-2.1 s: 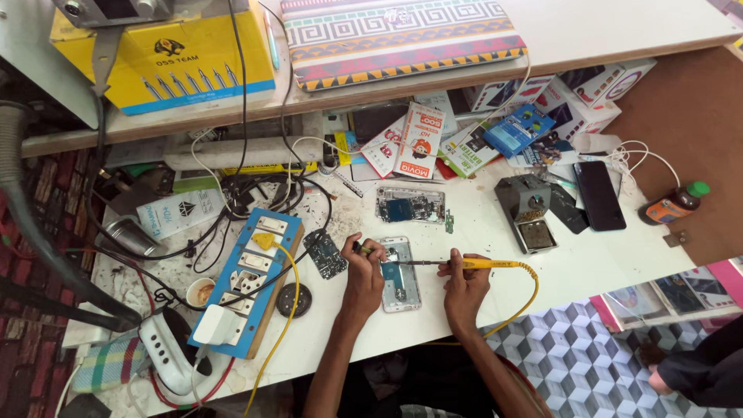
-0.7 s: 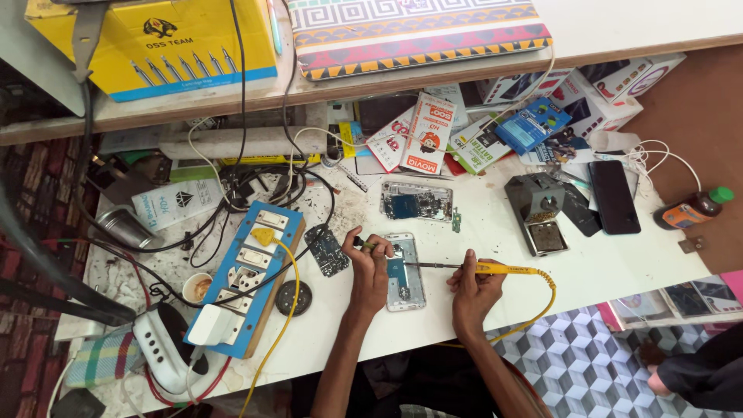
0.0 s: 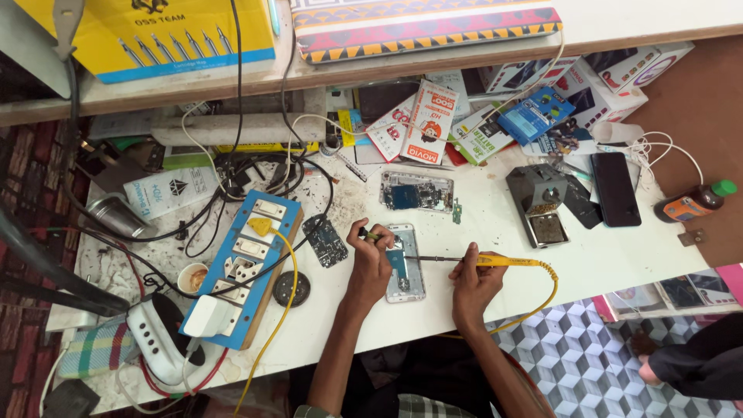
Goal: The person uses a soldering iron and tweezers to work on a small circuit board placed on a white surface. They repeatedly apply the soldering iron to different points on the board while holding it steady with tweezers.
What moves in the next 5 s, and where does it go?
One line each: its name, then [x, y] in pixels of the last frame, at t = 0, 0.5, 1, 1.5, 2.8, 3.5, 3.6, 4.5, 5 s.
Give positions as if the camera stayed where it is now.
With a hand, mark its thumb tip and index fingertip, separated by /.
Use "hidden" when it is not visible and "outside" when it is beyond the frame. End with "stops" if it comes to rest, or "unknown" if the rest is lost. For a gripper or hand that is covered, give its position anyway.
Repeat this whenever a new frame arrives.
left hand: [380, 241]/[372, 222] [382, 247]/[375, 236] [382, 248]/[379, 237] [383, 249]/[378, 237] [383, 244]/[376, 231] [383, 240]/[376, 227] [383, 240]/[375, 228] [382, 246]/[376, 234] [380, 247]/[375, 235]
right hand: [473, 245]/[474, 255] [474, 249]/[478, 256] [473, 250]/[477, 260] [480, 253]/[483, 262] [473, 255]/[481, 260] [483, 253]/[481, 260] stops

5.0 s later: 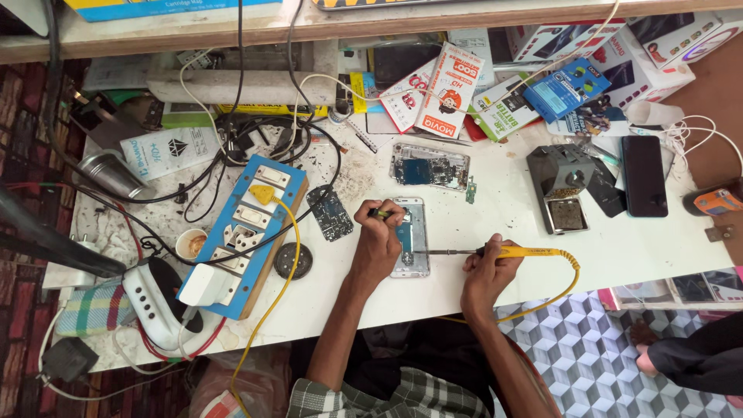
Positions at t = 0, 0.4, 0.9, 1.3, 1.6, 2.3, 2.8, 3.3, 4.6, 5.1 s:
yellow soldering iron: [495, 251] [492, 250] [496, 251] [492, 249] [492, 251] [488, 249] [490, 247] [490, 249] [512, 246] [505, 239]
white opened phone with blue circuit board: [409, 237] [409, 237] [409, 237] [409, 237] [409, 237] [409, 237] [409, 237] [409, 237] [408, 260] [395, 254]
left hand: [386, 220]/[382, 208] [385, 219]/[381, 208] [386, 218]/[381, 208] [387, 218]/[380, 207] [386, 217]/[379, 208] [385, 214]/[377, 207] [387, 213]/[376, 207] [380, 212]/[373, 203] [395, 248]/[370, 212] [380, 275]/[361, 230]
right hand: [497, 237]/[496, 244] [495, 237]/[493, 244] [499, 237]/[496, 245] [495, 236]/[493, 242] [498, 237]/[496, 244] [492, 234]/[489, 243] [494, 233]/[489, 240] [494, 234]/[490, 241] [522, 231]/[511, 242] [508, 227]/[507, 232]

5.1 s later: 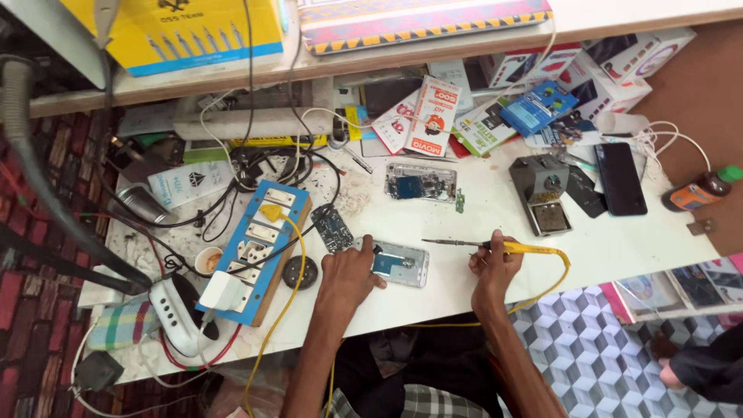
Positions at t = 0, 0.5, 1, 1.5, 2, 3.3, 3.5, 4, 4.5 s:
yellow soldering iron: [497, 246] [495, 246] [492, 246] [496, 247] [494, 244] [498, 245] [498, 245] [485, 247] [479, 246]
small green and black screwdriver: hidden hidden hidden hidden hidden [366, 247] [362, 259] [349, 243] [345, 245]
left hand: [383, 286]/[363, 245] [398, 273]/[365, 255] [407, 276]/[365, 260] [396, 271]/[371, 268] [407, 303]/[382, 269] [383, 242]/[374, 236] [378, 250]/[371, 251] [361, 236]/[356, 233] [357, 237]/[353, 236]
right hand: [498, 233]/[499, 240] [493, 235]/[497, 240] [494, 233]/[494, 241] [494, 232]/[496, 240] [495, 230]/[495, 240] [501, 231]/[501, 240] [502, 230]/[501, 240] [484, 237]/[491, 241] [476, 233]/[485, 239]

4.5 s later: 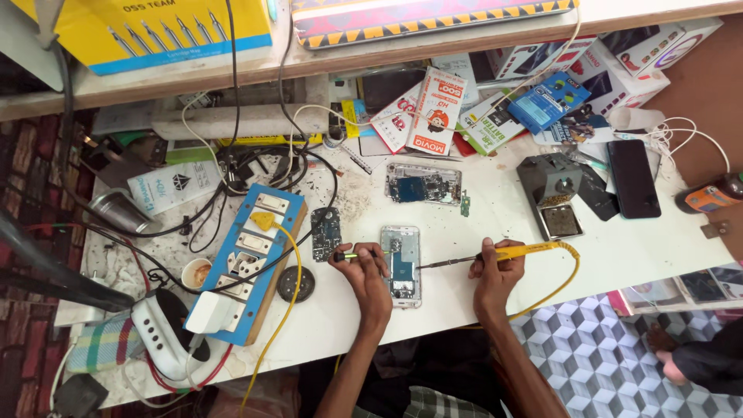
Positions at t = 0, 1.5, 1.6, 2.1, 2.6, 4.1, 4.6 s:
small green and black screwdriver: [348, 255] [371, 252] [360, 250] [352, 248] [360, 246] [371, 251] [361, 259]
left hand: [361, 247]/[357, 246] [383, 251]/[383, 245] [371, 249]/[373, 241] [363, 244]/[365, 238] [370, 242]/[372, 236] [380, 247]/[384, 241] [379, 251]/[370, 248]
right hand: [488, 240]/[498, 246] [479, 239]/[488, 244] [479, 240]/[488, 244] [483, 239]/[492, 243] [481, 239]/[489, 245] [475, 241]/[484, 246] [471, 242]/[481, 246]

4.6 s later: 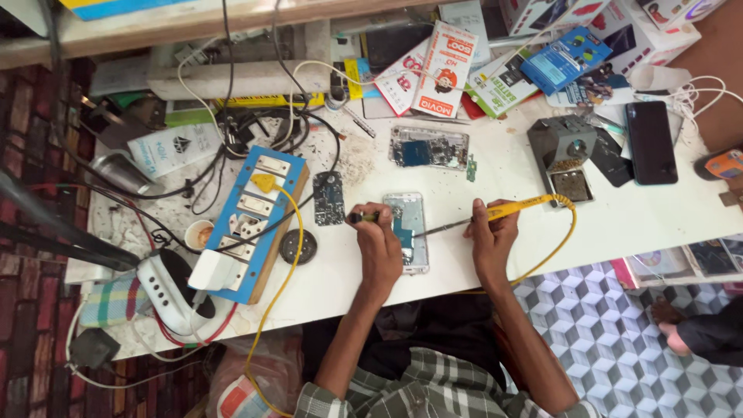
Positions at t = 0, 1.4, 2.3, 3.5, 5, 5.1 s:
yellow soldering iron: [484, 215] [487, 214] [491, 215] [489, 213] [495, 208] [506, 208]
small green and black screwdriver: [363, 217] [378, 221] [375, 211] [378, 212] [362, 183] [372, 191]
left hand: [382, 209]/[372, 207] [414, 251]/[385, 218] [417, 256]/[393, 216] [412, 256]/[386, 215] [377, 187]/[372, 182] [393, 195]/[377, 191]
right hand: [478, 203]/[488, 207] [482, 200]/[491, 206] [487, 202]/[497, 206] [484, 199]/[493, 208] [492, 195]/[498, 199] [506, 194]/[505, 201]

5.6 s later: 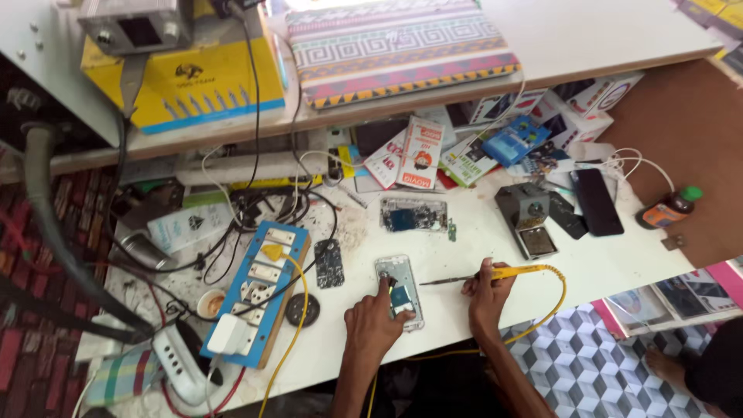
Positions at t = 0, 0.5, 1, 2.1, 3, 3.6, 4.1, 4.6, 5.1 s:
yellow soldering iron: [489, 274] [485, 275] [479, 270] [462, 274] stops
small green and black screwdriver: [391, 283] [375, 285] [347, 284] [335, 277] [341, 272] [353, 270] [358, 270] [363, 270] [366, 272]
white opened phone with blue circuit board: [399, 293] [388, 295] [386, 285] stops
left hand: [414, 313]/[384, 274] [401, 308]/[368, 275] [361, 278]/[356, 264] [347, 271]/[351, 264] [353, 269]/[357, 262] [365, 266]/[370, 264] [371, 268]/[374, 266] [376, 270]/[378, 268] [379, 272]/[382, 272]
right hand: [488, 261]/[488, 267] [486, 263]/[485, 268] [478, 260]/[475, 261] [460, 266]/[460, 268] [461, 267]/[459, 271] [452, 269]/[454, 275] stops

